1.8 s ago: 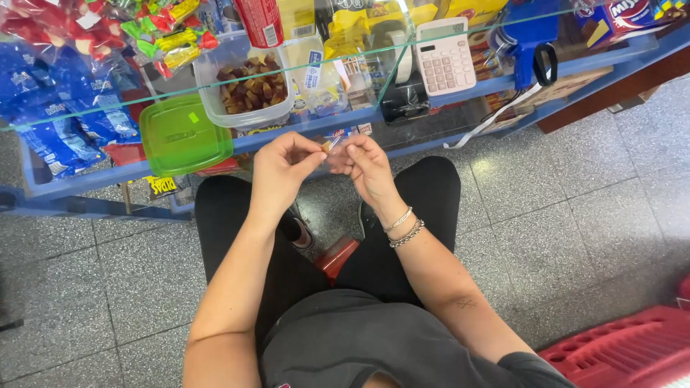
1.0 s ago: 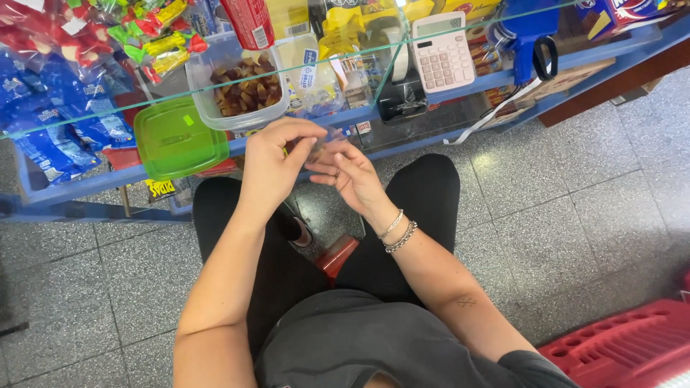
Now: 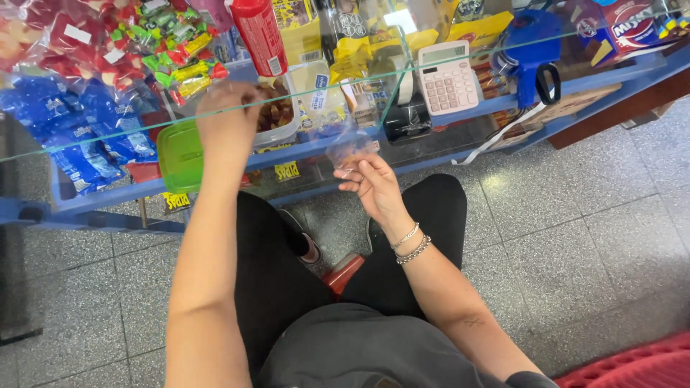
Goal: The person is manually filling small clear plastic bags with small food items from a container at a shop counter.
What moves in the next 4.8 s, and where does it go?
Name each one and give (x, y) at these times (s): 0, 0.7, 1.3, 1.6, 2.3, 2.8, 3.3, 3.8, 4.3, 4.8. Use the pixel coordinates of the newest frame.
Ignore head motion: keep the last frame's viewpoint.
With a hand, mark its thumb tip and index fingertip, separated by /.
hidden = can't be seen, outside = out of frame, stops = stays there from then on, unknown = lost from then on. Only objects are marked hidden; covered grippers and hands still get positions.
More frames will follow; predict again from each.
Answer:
small clear plastic bag: (351, 152) (352, 148) (355, 147) (350, 147) (347, 151) (341, 155) (344, 156) (343, 155) (342, 149) (336, 155)
left hand: (260, 98)/(255, 97) (312, 152)/(321, 146) (269, 97)/(266, 90) (323, 149)/(323, 140) (345, 147)/(351, 135) (336, 144)/(349, 140) (244, 85)/(251, 88) (277, 64)/(269, 79) (275, 95)/(271, 87) (326, 139)/(321, 132)
right hand: (364, 163)/(357, 160) (366, 161)/(359, 158) (367, 158)/(360, 154) (360, 161)/(355, 157) (354, 168)/(350, 159) (349, 172)/(347, 159) (351, 164)/(341, 158) (351, 163)/(345, 160) (356, 162)/(354, 160) (349, 165)/(348, 164)

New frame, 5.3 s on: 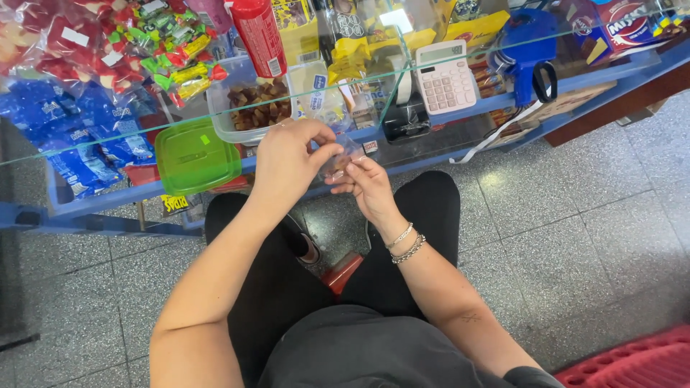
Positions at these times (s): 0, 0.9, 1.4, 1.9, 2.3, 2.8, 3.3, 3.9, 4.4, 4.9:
brown and yellow gummy candy: hidden hidden (321, 140) (347, 163) hidden hidden hidden hidden hidden hidden
left hand: (337, 146)/(333, 142) (269, 88)/(260, 103) (319, 143)/(316, 138) (340, 151)/(347, 135) (348, 175)/(340, 173) (340, 157)/(344, 160) (260, 82)/(262, 82) (279, 63)/(277, 79) (270, 84)/(272, 75) (326, 149)/(332, 143)
right hand: (349, 165)/(346, 164) (350, 164)/(341, 160) (354, 162)/(350, 160) (352, 167)/(351, 166) (350, 165)/(347, 165) (345, 179)/(341, 161) (346, 169)/(338, 156) stops

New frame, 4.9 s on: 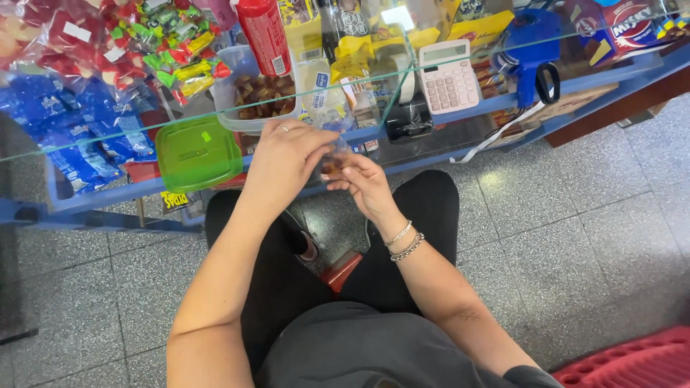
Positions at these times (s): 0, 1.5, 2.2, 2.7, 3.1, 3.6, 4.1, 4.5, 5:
small clear plastic bag: (334, 160) (336, 160) (338, 165) (337, 160) (332, 179) (335, 187) (336, 190) stops
left hand: (328, 146)/(334, 140) (327, 134)/(329, 133) (338, 149)/(340, 148) (326, 161)/(320, 133) (319, 173)/(316, 149) (324, 180)/(325, 173) (321, 178)/(324, 171) (319, 186)/(324, 180) (320, 187)/(325, 186)
right hand: (345, 169)/(340, 161) (348, 171)/(345, 166) (349, 173)/(348, 169) (342, 180)/(343, 164) (350, 167)/(346, 163) (342, 171)/(339, 167) (346, 172)/(344, 166) (347, 178)/(344, 175) (350, 180)/(347, 181)

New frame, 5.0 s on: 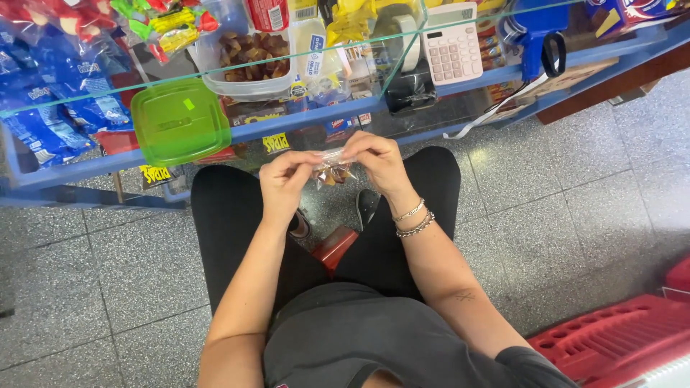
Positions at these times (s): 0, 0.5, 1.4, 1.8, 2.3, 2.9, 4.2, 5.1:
small clear plastic bag: (332, 169) (332, 162) (325, 159) (324, 156) (328, 159) (330, 163) (323, 150) (317, 158)
left hand: (316, 160)/(322, 158) (323, 159)/(327, 144) (317, 161)/(318, 151) (318, 160)/(317, 147) (324, 163)/(323, 149) (326, 165)/(326, 152) (319, 156)/(314, 141) (313, 153)/(310, 148)
right hand: (347, 153)/(345, 154) (347, 148)/(343, 152) (402, 119)/(394, 105) (415, 89)/(417, 92) (422, 103)/(421, 111) (416, 95)/(420, 108) (326, 161)/(341, 136) (326, 166)/(325, 160)

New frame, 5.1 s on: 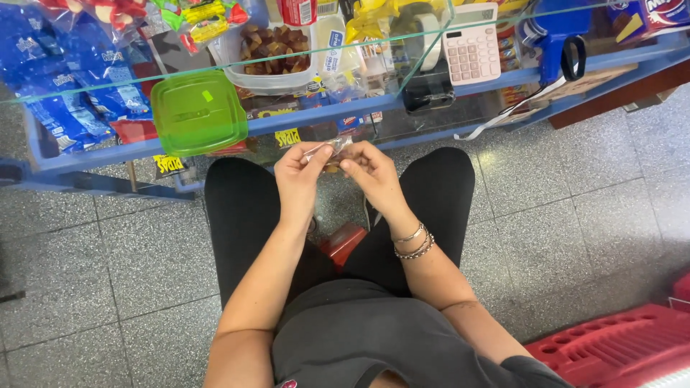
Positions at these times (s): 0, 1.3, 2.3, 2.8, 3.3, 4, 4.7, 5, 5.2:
small clear plastic bag: (333, 153) (353, 147) (371, 54) stops
small clear plastic bag: hidden hidden hidden hidden hidden (345, 149) (350, 135) stops
pack of clear bags with blue label: (336, 56) (336, 56) (317, 55) (323, 51) (322, 40) (322, 56) stops
left hand: (331, 148)/(328, 143) (321, 135)/(341, 148) (314, 89)/(315, 72) (324, 84)/(327, 78) (328, 61)/(332, 63) (337, 139)/(336, 143) outside outside/(497, 384) (529, 365)/(445, 360)
right hand: (342, 162)/(342, 155) (372, 145)/(368, 137) (372, 136)/(369, 127) (368, 139)/(365, 129) (367, 139)/(363, 133) (359, 154)/(354, 136) (356, 149)/(350, 147) (361, 143)/(356, 142) (361, 140)/(355, 139)

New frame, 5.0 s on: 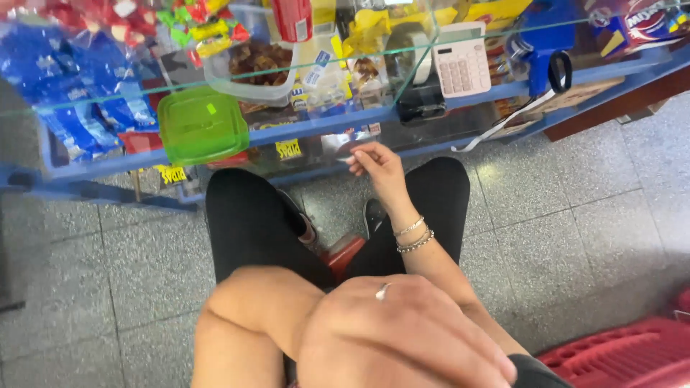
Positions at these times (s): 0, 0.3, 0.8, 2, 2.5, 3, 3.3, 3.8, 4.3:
small clear plastic bag: (341, 147) (340, 144) (342, 149) (333, 147) (336, 148) (343, 142) (337, 142) (340, 152) (339, 161)
left hand: (420, 377)/(474, 362) (501, 339)/(429, 347) (473, 341)/(389, 365) (245, 68)/(250, 71) (322, 131)/(325, 124) (438, 364)/(466, 362) (339, 155)/(315, 127) (334, 151)/(329, 156) (329, 159)/(326, 166)

